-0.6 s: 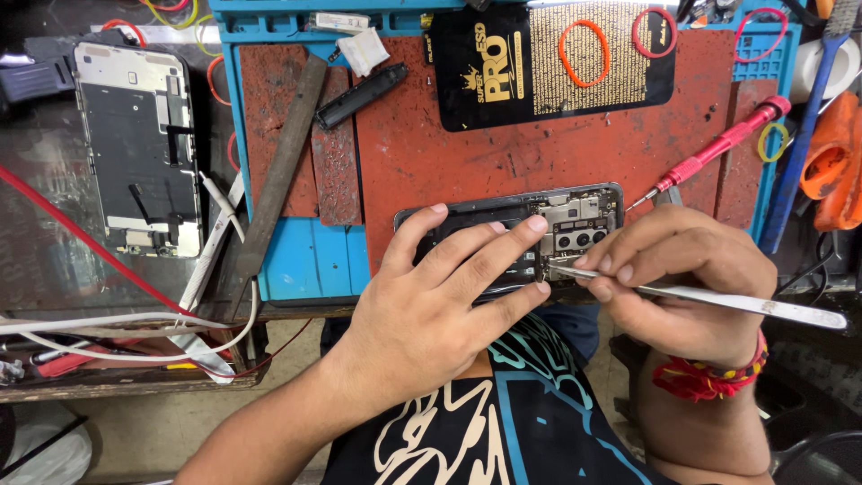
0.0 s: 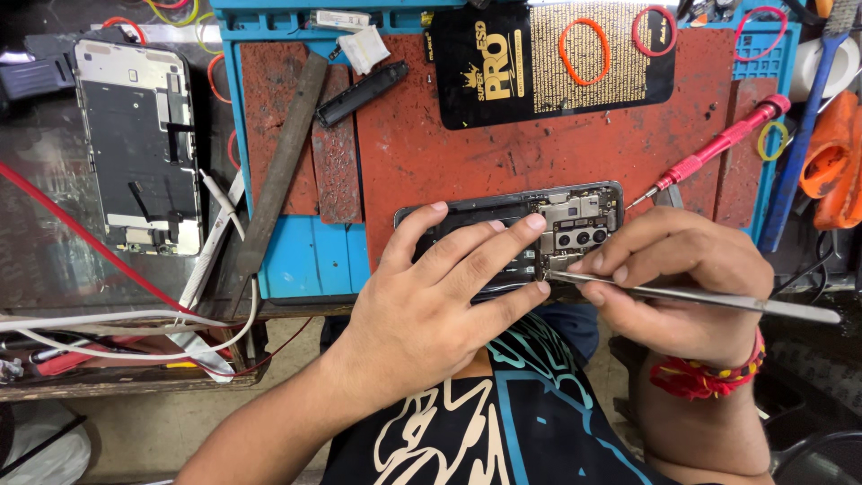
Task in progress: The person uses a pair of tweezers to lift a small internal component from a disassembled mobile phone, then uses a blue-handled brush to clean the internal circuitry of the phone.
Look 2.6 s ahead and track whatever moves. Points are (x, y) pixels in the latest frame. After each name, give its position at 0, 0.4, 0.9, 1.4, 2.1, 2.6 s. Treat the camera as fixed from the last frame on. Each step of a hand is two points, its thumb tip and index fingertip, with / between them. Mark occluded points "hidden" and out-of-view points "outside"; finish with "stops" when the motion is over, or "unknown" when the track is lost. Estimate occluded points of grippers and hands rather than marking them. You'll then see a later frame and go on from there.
right hand: (591, 282)/(632, 278) (599, 274)/(645, 265) (597, 272)/(638, 267) (604, 274)/(644, 273) (597, 276)/(639, 275) (588, 277)/(631, 277)

